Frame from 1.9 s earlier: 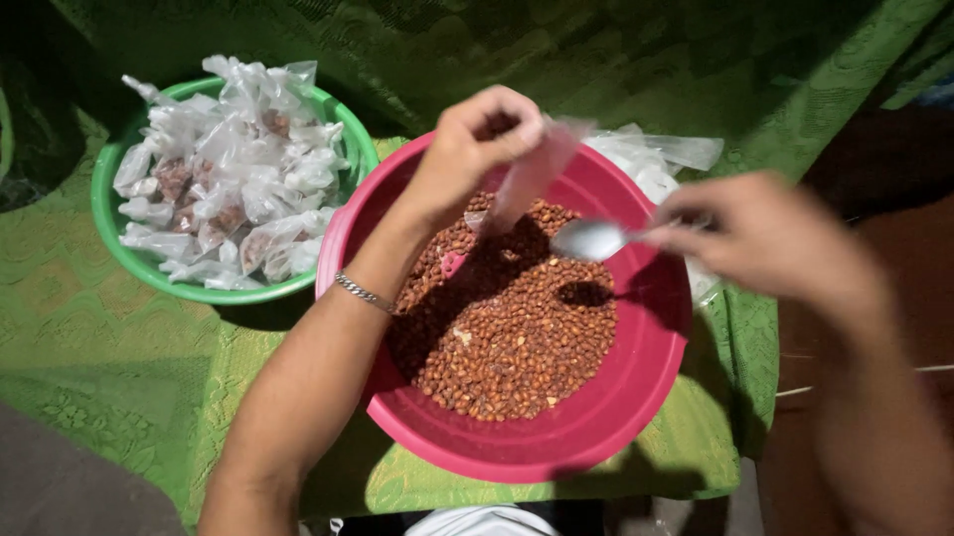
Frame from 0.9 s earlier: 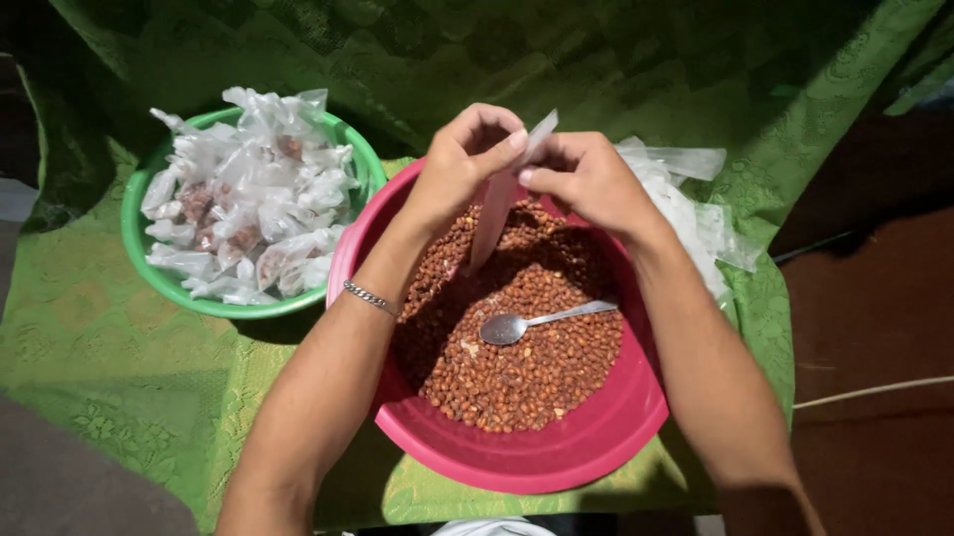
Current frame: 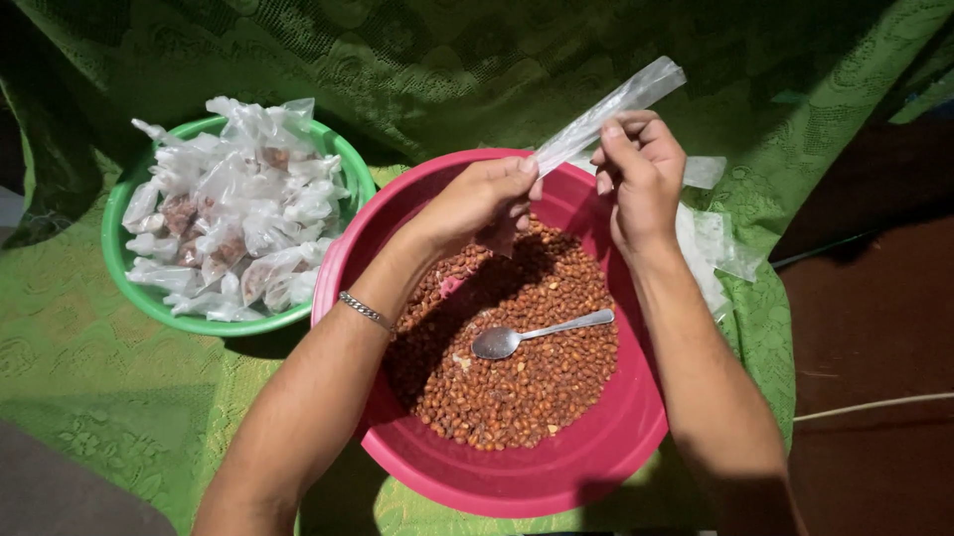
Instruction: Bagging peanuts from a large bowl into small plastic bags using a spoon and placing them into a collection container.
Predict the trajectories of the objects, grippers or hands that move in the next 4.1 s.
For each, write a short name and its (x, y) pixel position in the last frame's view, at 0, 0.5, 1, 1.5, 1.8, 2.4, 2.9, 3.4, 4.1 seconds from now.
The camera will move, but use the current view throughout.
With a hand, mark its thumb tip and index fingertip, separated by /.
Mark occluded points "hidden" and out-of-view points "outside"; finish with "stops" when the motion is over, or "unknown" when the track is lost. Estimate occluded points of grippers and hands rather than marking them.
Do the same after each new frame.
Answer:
small plastic bag with peanuts: (549, 156) (514, 187) (492, 200) (522, 204) (526, 251) (507, 235) (504, 197) (507, 216) (531, 209)
left hand: (537, 161)/(538, 191) (515, 191)/(503, 211) (502, 186)/(504, 200) (532, 183)/(537, 169) (542, 227)/(549, 209) (520, 225)/(503, 229) (511, 183)/(511, 183) (517, 198)/(515, 200) (528, 195)/(541, 176)
right hand: (609, 125)/(614, 121) (533, 208)/(525, 135) (519, 193)/(511, 205) (533, 186)/(528, 202) (534, 194)/(534, 213) (516, 202)/(516, 214) (504, 208)/(506, 216) (512, 202)/(508, 192) (543, 191)/(542, 195)

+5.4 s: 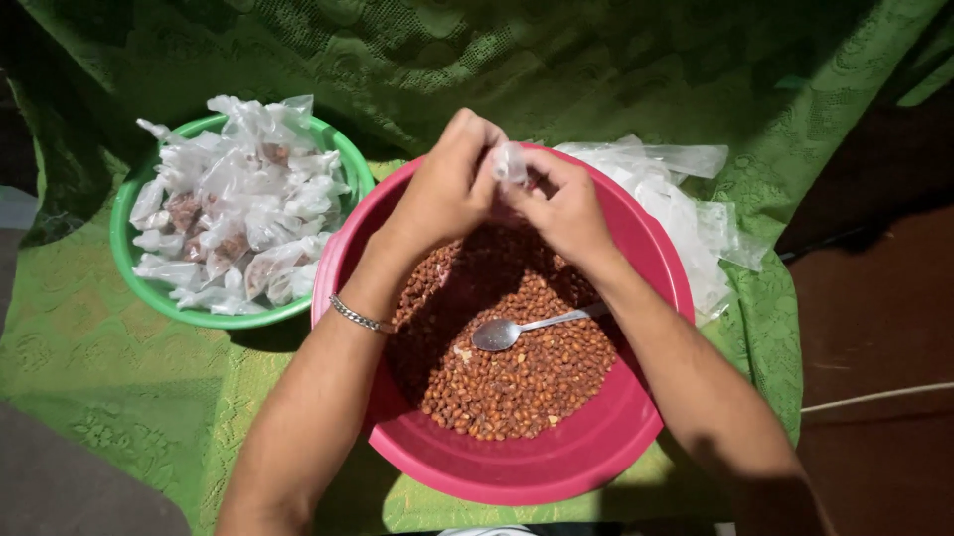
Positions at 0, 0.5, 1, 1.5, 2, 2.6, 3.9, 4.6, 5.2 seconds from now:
small plastic bag with peanuts: (507, 179) (505, 209) (420, 115) (128, 164) (193, 210) stops
empty clear plastic bag: (735, 243) (735, 243) (735, 243) (735, 243) (735, 243) (735, 243) (735, 243) (823, 144) (559, 157)
left hand: (502, 156)/(505, 149) (491, 150)/(487, 142) (386, 91)/(394, 90) (101, 154)/(103, 149) (370, 115)/(369, 63) (516, 179)/(517, 153) (524, 180)/(519, 164) (528, 181)/(523, 164) (542, 183)/(554, 157)
right hand: (495, 188)/(501, 168) (494, 194)/(498, 207) (505, 190)/(499, 169) (490, 197)/(486, 185) (500, 190)/(494, 180) (745, 220)/(751, 213) (742, 249)/(763, 213) (869, 145)/(872, 146) (549, 163)/(550, 141)

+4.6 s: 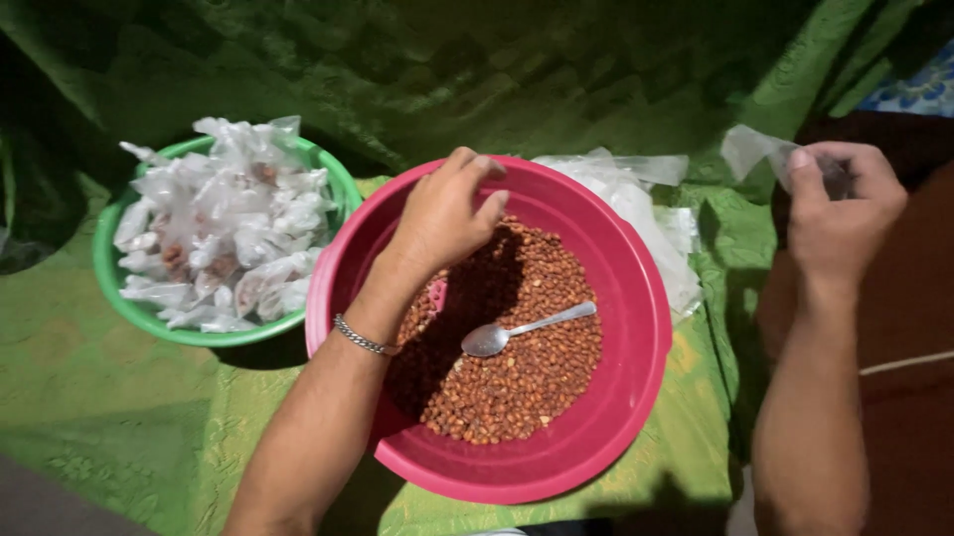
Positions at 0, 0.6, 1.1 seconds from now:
empty clear plastic bag: (768, 153) (534, 169) (521, 157)
left hand: (506, 193)/(500, 178) (520, 194)/(529, 169) (499, 174)/(510, 144)
right hand: (807, 154)/(809, 154) (525, 175)/(526, 155) (545, 155)/(544, 149)

